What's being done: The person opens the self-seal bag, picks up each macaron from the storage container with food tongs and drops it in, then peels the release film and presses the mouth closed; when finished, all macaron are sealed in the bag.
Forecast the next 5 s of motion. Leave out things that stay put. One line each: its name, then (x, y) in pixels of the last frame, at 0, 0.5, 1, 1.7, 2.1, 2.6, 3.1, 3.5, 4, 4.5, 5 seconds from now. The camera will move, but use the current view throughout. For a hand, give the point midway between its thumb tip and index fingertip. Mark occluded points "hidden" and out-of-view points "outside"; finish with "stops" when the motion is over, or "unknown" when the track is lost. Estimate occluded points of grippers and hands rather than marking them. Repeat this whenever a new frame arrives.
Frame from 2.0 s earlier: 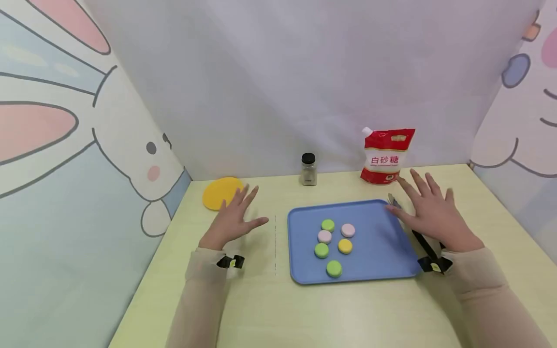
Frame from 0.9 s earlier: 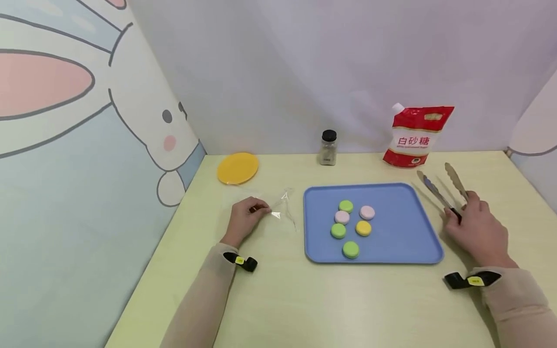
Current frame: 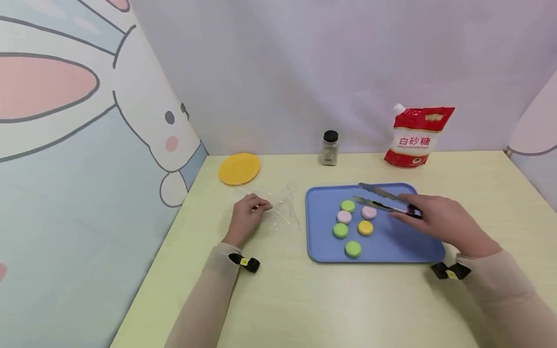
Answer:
clear self-seal bag: (276, 208) (277, 210) (268, 212) (260, 207) (260, 207) (264, 207) (275, 201) (288, 210) (294, 206) stops
metal tongs with black handle: (389, 201) (371, 203) (312, 204) (277, 211) (274, 208) (275, 208) (321, 197) (392, 214) (392, 219) (391, 220) (396, 216)
green macaron: (348, 206) (346, 198) (290, 203) hidden hidden hidden hidden (273, 215) stops
left hand: (271, 208) (269, 204) (268, 206) (266, 206) (265, 205) (266, 202) (270, 204) (276, 203) (284, 202) stops
right hand: (402, 212) (379, 212) (320, 210) (282, 218) (279, 215) (276, 215) (327, 203) (402, 223) (406, 229) (407, 233) (412, 236)

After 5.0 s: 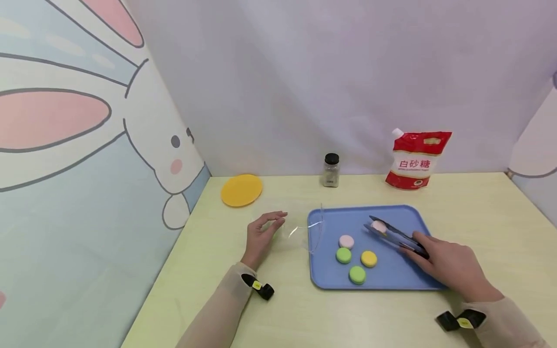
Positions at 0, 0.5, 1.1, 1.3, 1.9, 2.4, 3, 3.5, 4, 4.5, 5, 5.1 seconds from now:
clear self-seal bag: (294, 227) (292, 228) (289, 227) (288, 228) (283, 228) (278, 226) (278, 226) (278, 224) (289, 224) stops
metal tongs with black handle: (398, 238) (390, 236) (340, 225) (325, 224) (297, 222) (290, 224) (291, 223) (295, 219) (362, 221) (380, 241) stops
pink macaron: (379, 227) (370, 226) (320, 222) (306, 223) hidden hidden hidden hidden hidden hidden hidden hidden
pink macaron: (346, 242) (346, 242) (346, 242) (346, 242) (346, 242) (346, 242) (346, 242) (346, 242) (346, 242) (346, 242) (348, 234) (349, 229)
right hand: (415, 258) (409, 254) (354, 238) (336, 234) (306, 228) (296, 228) (299, 227) (303, 225) (373, 232) (397, 251) stops

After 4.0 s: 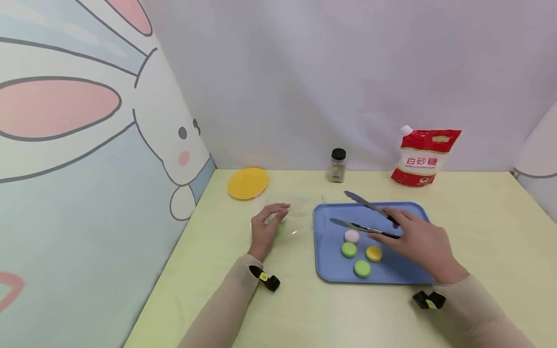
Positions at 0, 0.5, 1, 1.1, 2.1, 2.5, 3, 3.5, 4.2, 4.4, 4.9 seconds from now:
metal tongs with black handle: (369, 217) (386, 237) (387, 239) (388, 237) (392, 234) (366, 231) (330, 218) (323, 217) (325, 214) (339, 221) (386, 245)
pink macaron: (352, 236) (352, 236) (354, 230) (355, 225) (362, 214) (332, 217) (301, 212) (295, 213) stops
right hand: (379, 228) (402, 248) (402, 251) (403, 251) (404, 249) (380, 245) (344, 228) (335, 226) (339, 225) (352, 230) (402, 258)

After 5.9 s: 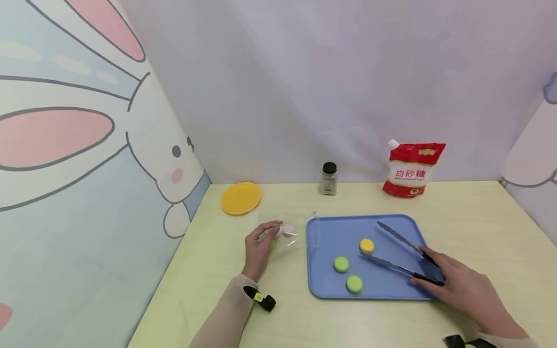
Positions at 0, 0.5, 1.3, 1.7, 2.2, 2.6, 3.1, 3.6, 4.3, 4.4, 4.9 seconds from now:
metal tongs with black handle: (402, 256) (401, 255) (401, 254) (399, 255) (402, 259) (402, 256) (378, 250) (341, 237) (311, 239) (311, 239) (317, 234)
yellow macaron: (367, 246) (367, 246) (367, 246) (367, 246) (371, 240) (371, 239) (351, 235) (315, 231) (287, 236) (287, 238) (287, 241)
right hand: (422, 269) (421, 269) (422, 270) (422, 273) (422, 281) (422, 282) (401, 273) (361, 254) (329, 249) (328, 249) (336, 247)

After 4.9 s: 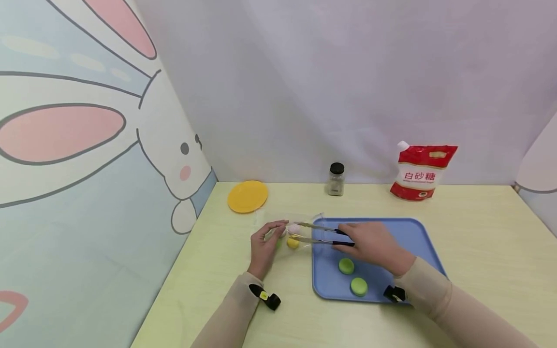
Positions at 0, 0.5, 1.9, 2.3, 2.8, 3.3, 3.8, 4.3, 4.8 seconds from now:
metal tongs with black handle: (324, 235) (360, 240) (386, 253) (386, 250) (386, 250) (388, 249) (388, 249) (388, 249) (368, 246)
green macaron: (346, 266) (346, 266) (346, 266) (346, 266) (346, 266) (346, 266) (360, 230) (362, 228) (338, 227)
right hand: (342, 248) (382, 262) (403, 270) (404, 269) (404, 268) (405, 270) (402, 270) (401, 270) (384, 268)

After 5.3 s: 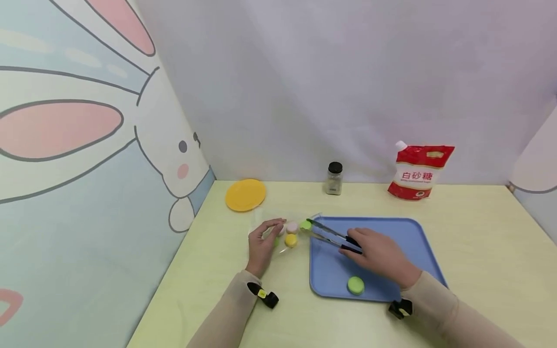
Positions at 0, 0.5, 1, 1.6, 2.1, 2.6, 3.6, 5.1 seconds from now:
metal tongs with black handle: (335, 237) (333, 236) (333, 235) (363, 254) (396, 284) (397, 270) (396, 266) (350, 238)
green macaron: (356, 285) (356, 285) (356, 285) (356, 285) (356, 285) (357, 266) (359, 258) (326, 229)
right hand: (348, 254) (345, 251) (347, 252) (380, 268) (414, 297) (413, 284) (413, 286) (369, 256)

